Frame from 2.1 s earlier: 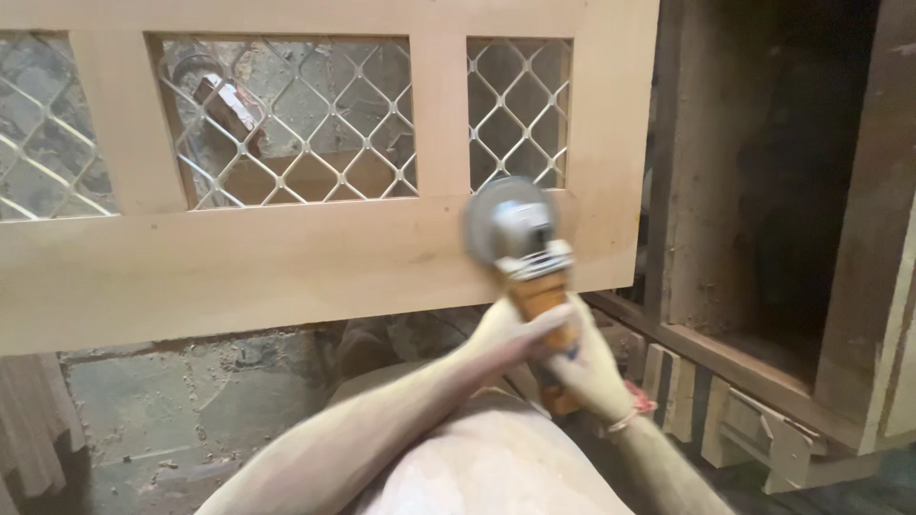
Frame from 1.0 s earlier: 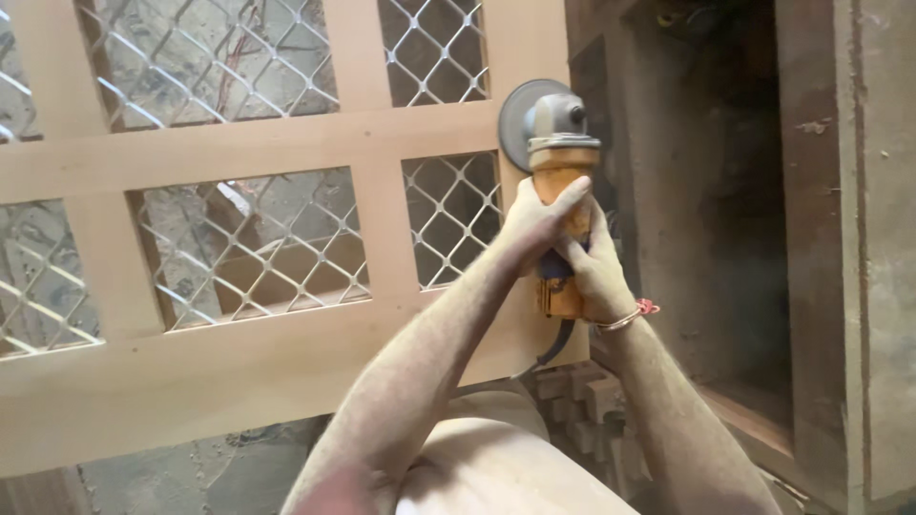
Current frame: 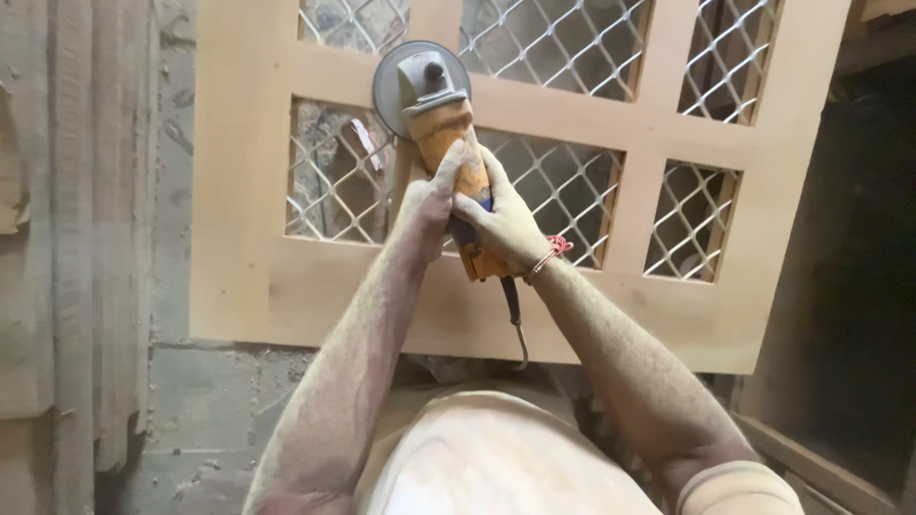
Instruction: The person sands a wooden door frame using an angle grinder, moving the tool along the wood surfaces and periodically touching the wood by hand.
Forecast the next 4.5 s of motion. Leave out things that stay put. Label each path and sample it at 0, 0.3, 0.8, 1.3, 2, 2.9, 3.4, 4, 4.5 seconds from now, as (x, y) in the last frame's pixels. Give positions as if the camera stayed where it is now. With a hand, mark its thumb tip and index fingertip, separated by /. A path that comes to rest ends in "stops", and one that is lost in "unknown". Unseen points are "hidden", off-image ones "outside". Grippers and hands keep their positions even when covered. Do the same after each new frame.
orange angle grinder with sanding disc: (444, 136) (435, 226) (494, 334) (652, 279) (783, 198) (705, 412) (773, 181) (723, 317) (650, 373)
dark power cord: (520, 338) (499, 386) hidden hidden (759, 356) (739, 348) (729, 344) hidden hidden
left hand: (457, 149)/(474, 166) (453, 244)/(451, 238) (523, 360)/(516, 339) (676, 302)/(651, 280) (816, 211)/(761, 202) (736, 442)/(723, 419) (802, 184)/(773, 186) (750, 341)/(732, 324) (674, 399)/(655, 377)
right hand: (453, 198)/(472, 146) (447, 295)/(467, 232) (519, 398)/(530, 331) (664, 338)/(678, 287) (782, 246)/(787, 214) (684, 467)/(707, 427) (756, 224)/(775, 198) (690, 364)/(720, 345) (632, 431)/(661, 395)

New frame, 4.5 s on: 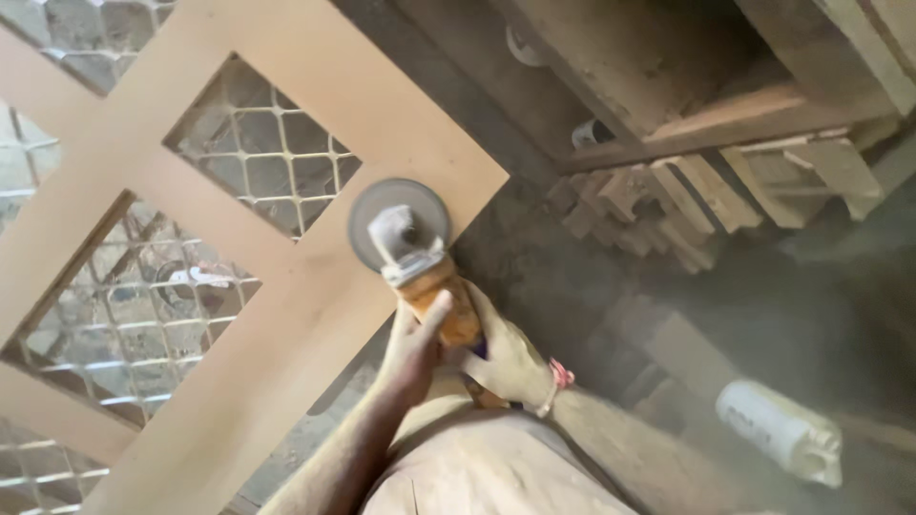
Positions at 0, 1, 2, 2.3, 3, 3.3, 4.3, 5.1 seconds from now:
orange angle grinder with sanding disc: (425, 283) (353, 116) (469, 245) (424, 306) (325, 378) (455, 188) (275, 430) (286, 431)
left hand: (448, 293)/(445, 271) (367, 119)/(371, 119) (485, 253)/(480, 234) (445, 317)/(430, 289) (346, 373)/(355, 347) (470, 229)/(454, 223) (264, 508)/(249, 501) (303, 460)/(316, 416)
right hand: (457, 348)/(469, 276) (350, 201)/(392, 140) (476, 312)/(495, 249) (467, 367)/(467, 295) (382, 420)/(359, 345) (492, 244)/(487, 194) (312, 473)/(292, 413) (337, 466)/(303, 409)

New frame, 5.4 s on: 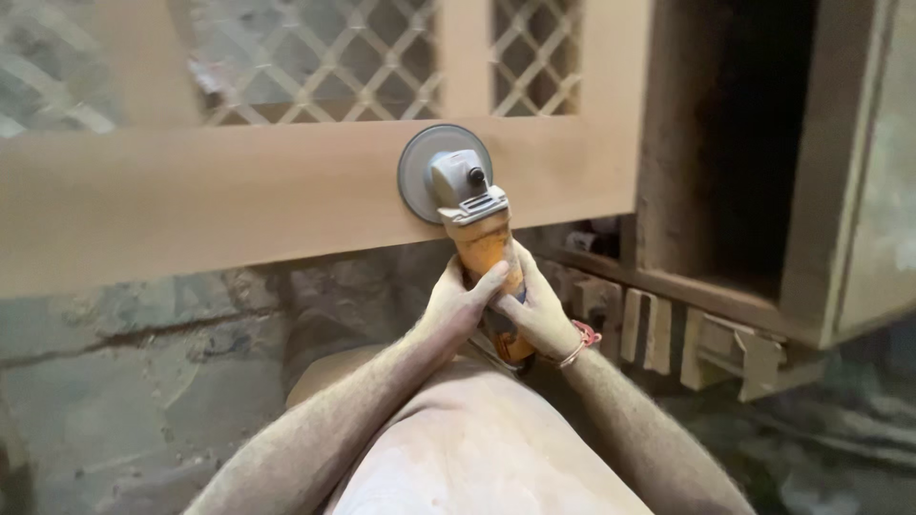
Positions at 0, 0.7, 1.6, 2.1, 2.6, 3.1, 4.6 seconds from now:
orange angle grinder with sanding disc: (478, 233) (702, 201) (772, 163) (736, 64) outside outside outside
dark power cord: hidden (506, 328) (456, 269) (424, 230) (424, 145) stops
left hand: (504, 266)/(487, 250) (471, 352)/(459, 344) unknown
right hand: (490, 295)/(502, 239) (691, 248)/(639, 236) (707, 250)/(690, 191) (734, 128)/(752, 51) (704, 62)/outside outside outside

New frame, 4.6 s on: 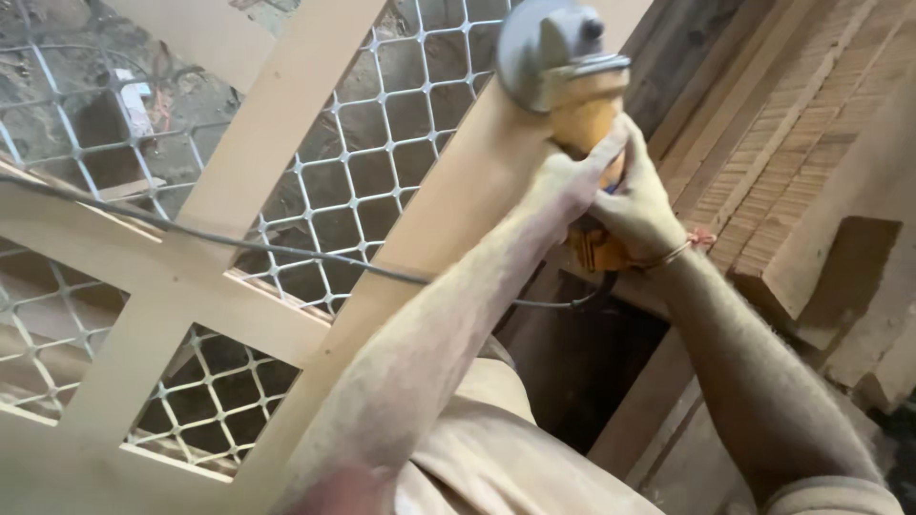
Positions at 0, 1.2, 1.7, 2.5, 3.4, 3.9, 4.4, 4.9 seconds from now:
orange angle grinder with sanding disc: (584, 109) (426, 353) (556, 145) (653, 6) (458, 333) (505, 237) outside outside
left hand: (616, 133)/(579, 150) (456, 375)/(454, 345) (590, 162)/(561, 167) (682, 28)/(636, 53) (489, 360)/(479, 331) (446, 338)/(441, 300) (522, 228)/(509, 137) (512, 242)/(493, 163)
right hand: (564, 188)/(598, 112) (437, 424)/(455, 336) (555, 214)/(583, 136) (638, 65)/outside (467, 401)/(488, 321) (501, 303)/(528, 220) (621, 50)/outside outside

